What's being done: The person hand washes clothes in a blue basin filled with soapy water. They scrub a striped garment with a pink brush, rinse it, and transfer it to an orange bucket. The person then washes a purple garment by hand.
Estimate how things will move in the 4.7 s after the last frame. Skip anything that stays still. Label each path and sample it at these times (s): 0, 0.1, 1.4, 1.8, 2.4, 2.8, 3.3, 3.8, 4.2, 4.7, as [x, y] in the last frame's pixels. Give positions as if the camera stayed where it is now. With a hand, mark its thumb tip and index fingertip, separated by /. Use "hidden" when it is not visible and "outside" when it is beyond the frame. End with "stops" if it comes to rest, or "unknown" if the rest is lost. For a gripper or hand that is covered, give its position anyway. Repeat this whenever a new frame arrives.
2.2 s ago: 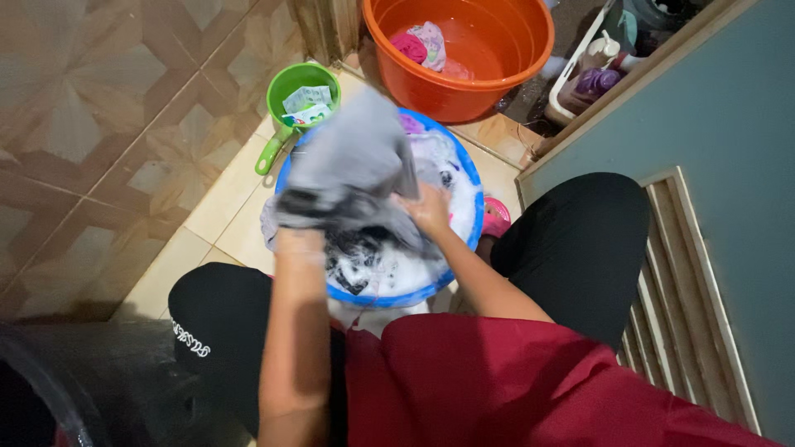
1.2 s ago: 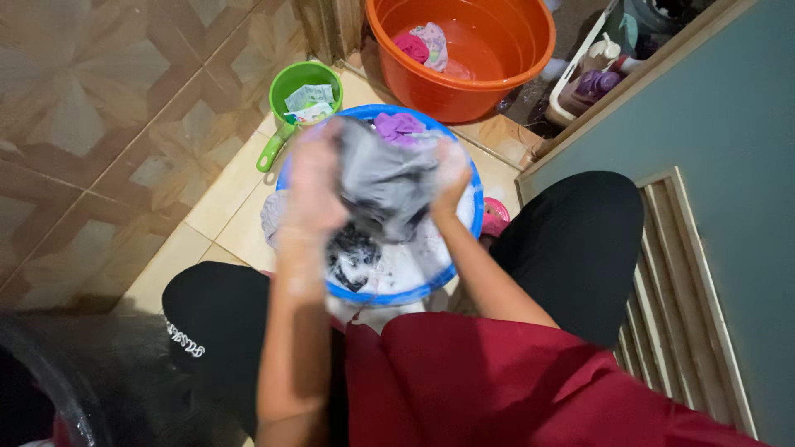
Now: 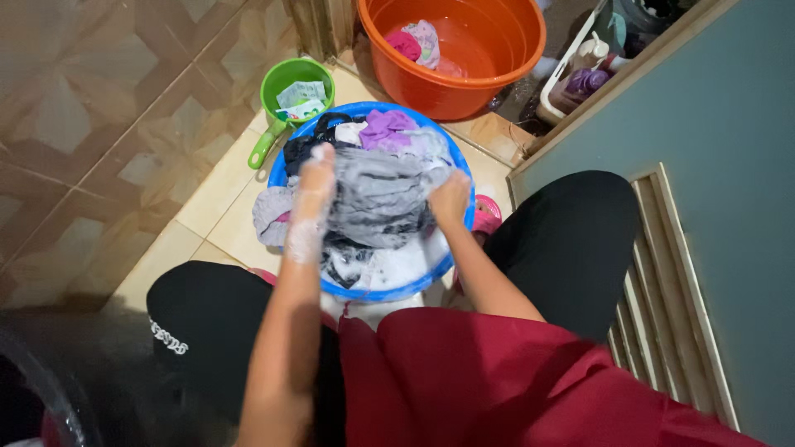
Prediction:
gray and black garment: [379, 196] [378, 197] [375, 176] [347, 160] [378, 176] [374, 171] [360, 147] [398, 105] [402, 110] [435, 54]
left hand: [329, 143]/[332, 158] [331, 139]/[331, 155] [400, 204]/[361, 138] [364, 167]/[344, 153] [404, 184]/[377, 161] [386, 159]/[384, 153] [384, 151]/[320, 137] [412, 181]/[365, 126] [380, 169]/[321, 108] [256, 137]/[205, 125]
right hand: [418, 184]/[446, 160] [407, 196]/[438, 161] [368, 121]/[368, 127] [342, 181]/[370, 117] [359, 147]/[357, 120] [368, 169]/[385, 110] [363, 163]/[362, 144] [411, 88]/[393, 95] [427, 68]/[409, 72] [380, 131]/[379, 111]

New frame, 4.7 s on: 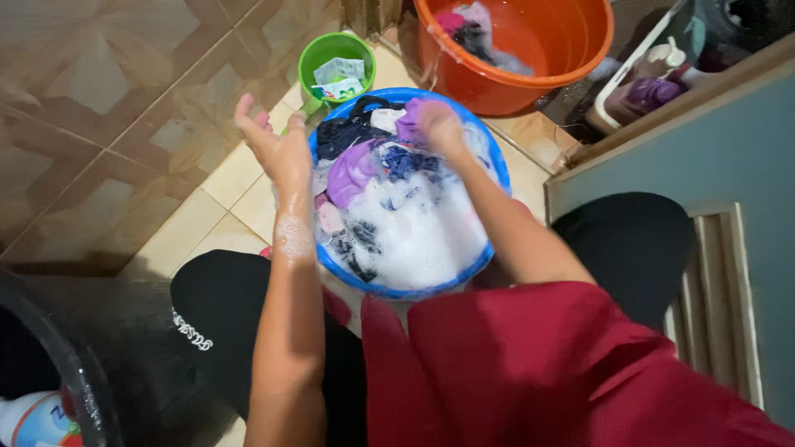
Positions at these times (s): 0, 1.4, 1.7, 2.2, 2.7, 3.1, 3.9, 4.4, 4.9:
blue striped garment: [407, 165] [507, 104] [505, 115] [402, 196] [413, 184] [412, 185] [392, 196] [381, 202] [383, 192]
pink scrub brush: [474, 251] [474, 251] [474, 251] [474, 251] hidden hidden [460, 226] [442, 167] [447, 183]
left hand: [298, 114]/[248, 95] [464, 198]/[444, 143] [423, 150]/[433, 127] [354, 164]/[333, 170] [377, 167]/[357, 176] [371, 150]/[391, 157] unknown
right hand: [424, 119]/[425, 98] [547, 33]/[543, 30] [610, 14]/[599, 17] [510, 124]/[506, 125] [453, 217]/[481, 204] [445, 227]/[459, 212] [467, 231]/[470, 233] [417, 187]/[447, 178] [423, 193]/[444, 188]

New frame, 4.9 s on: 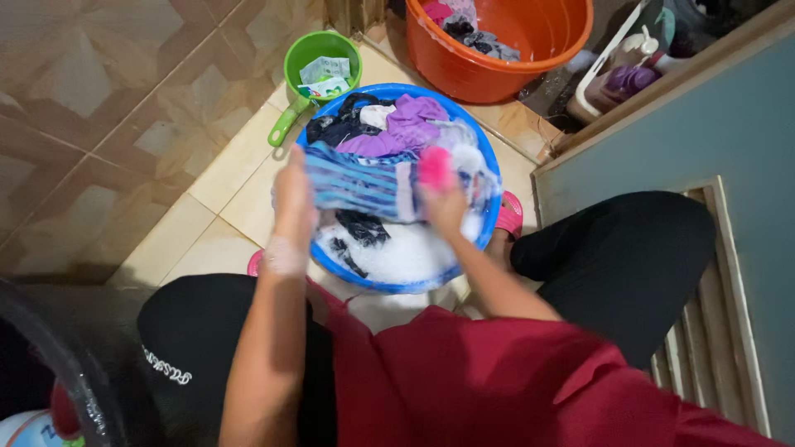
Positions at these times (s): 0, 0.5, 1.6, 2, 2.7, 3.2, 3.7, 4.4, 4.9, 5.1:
blue striped garment: [373, 186] [373, 190] [402, 199] [372, 208] [361, 183] [382, 190] [400, 183] [393, 175] [379, 173] [402, 193]
pink scrub brush: [435, 170] [470, 174] [493, 130] [410, 184] [452, 173] [425, 182] [577, 88] [427, 149] [434, 154] [462, 140]
left hand: [291, 147]/[319, 160] [293, 152]/[305, 163] [350, 183]/[339, 185] [300, 175]/[309, 175] [302, 156]/[318, 154] [384, 172]/[381, 160] [322, 176]/[338, 173] [354, 148]/[388, 133] [318, 150]/[365, 123] [370, 156]/[402, 148]
right hand: [413, 186]/[433, 180] [453, 191]/[470, 193] [474, 141]/[501, 137] [401, 203]/[420, 175] [444, 190]/[465, 179] [428, 184]/[420, 186] [524, 99]/[524, 85] [427, 159]/[407, 166] [417, 173]/[413, 161] [402, 184]/[381, 183]

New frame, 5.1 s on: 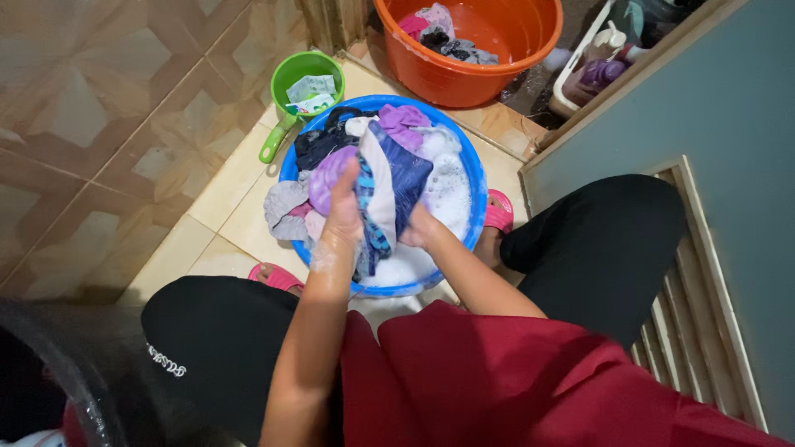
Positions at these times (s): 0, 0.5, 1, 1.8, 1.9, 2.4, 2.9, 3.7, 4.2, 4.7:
blue striped garment: [385, 192] [361, 178] [365, 202] [367, 207] [372, 203] [373, 197] [362, 205] [375, 195] [364, 167] [377, 196]
pink scrub brush: [440, 137] [514, 94] [447, 207] [364, 187] [310, 216] [452, 170] [433, 184] [431, 183] [513, 90] [372, 198]
left hand: [349, 158]/[381, 149] [292, 183]/[307, 178] [299, 207]/[294, 203] [280, 196]/[289, 211] [279, 194]/[286, 206] [311, 187]/[321, 187] [262, 193]/[270, 197] [332, 176]/[342, 169] [290, 164]/[298, 155] [275, 211]/[286, 215]
right hand: [386, 185]/[367, 186] [484, 107]/[497, 90] [431, 221]/[445, 199] [367, 208]/[385, 181] [337, 229]/[348, 195] [424, 183]/[454, 170] [413, 196]/[431, 180] [418, 209]/[434, 201] [488, 128]/[502, 117] [367, 219]/[373, 192]

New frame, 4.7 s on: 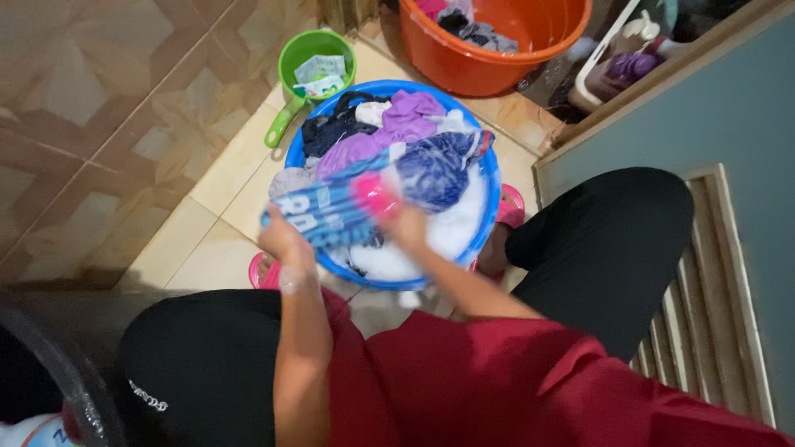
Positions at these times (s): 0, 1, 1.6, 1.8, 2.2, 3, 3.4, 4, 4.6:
blue striped garment: [379, 192] [398, 198] [398, 197] [397, 195] [421, 137] [401, 192] [398, 191] [395, 196] [386, 210]
pink scrub brush: [374, 195] [459, 208] [451, 210] [472, 176] [491, 156] [323, 217] [340, 210] [332, 229] [430, 212]
left hand: [274, 206]/[285, 210] [433, 262]/[421, 261] [397, 217]/[405, 221] [390, 223]/[392, 225] [427, 116]/[415, 77] [299, 213]/[311, 207] [301, 217]/[312, 215] [291, 218]/[305, 218] [323, 234]/[328, 237]
right hand: [368, 217]/[375, 189] [455, 203]/[454, 216] [446, 207]/[448, 220] [456, 189]/[481, 191] [471, 163]/[494, 172] [347, 228]/[354, 200] [367, 219]/[378, 192] [357, 238]/[363, 207] [416, 229]/[440, 213]

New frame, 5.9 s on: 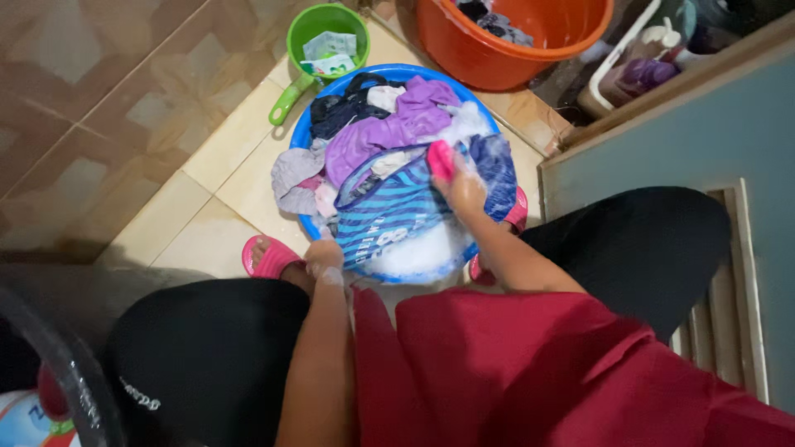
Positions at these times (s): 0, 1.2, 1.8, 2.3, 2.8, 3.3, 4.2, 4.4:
blue striped garment: [400, 205] [413, 199] [429, 198] [476, 130] [504, 110] [408, 201] [394, 218] [401, 220]
pink scrub brush: [441, 161] [356, 227] [409, 138] [410, 146] [412, 154] [413, 161] [397, 186] [382, 190]
left hand: [325, 236]/[325, 247] [327, 238]/[326, 242] [385, 170]/[372, 145] [434, 172]/[417, 152] [396, 154]/[389, 127] [347, 198]/[357, 200] [329, 240]/[326, 241] [334, 246]/[331, 250]
right hand: [420, 184]/[434, 164] [367, 233]/[375, 201] [411, 170]/[399, 151] [496, 24]/[499, 13] outside [412, 190]/[426, 163] [394, 205]/[413, 192] [390, 216]/[402, 198]

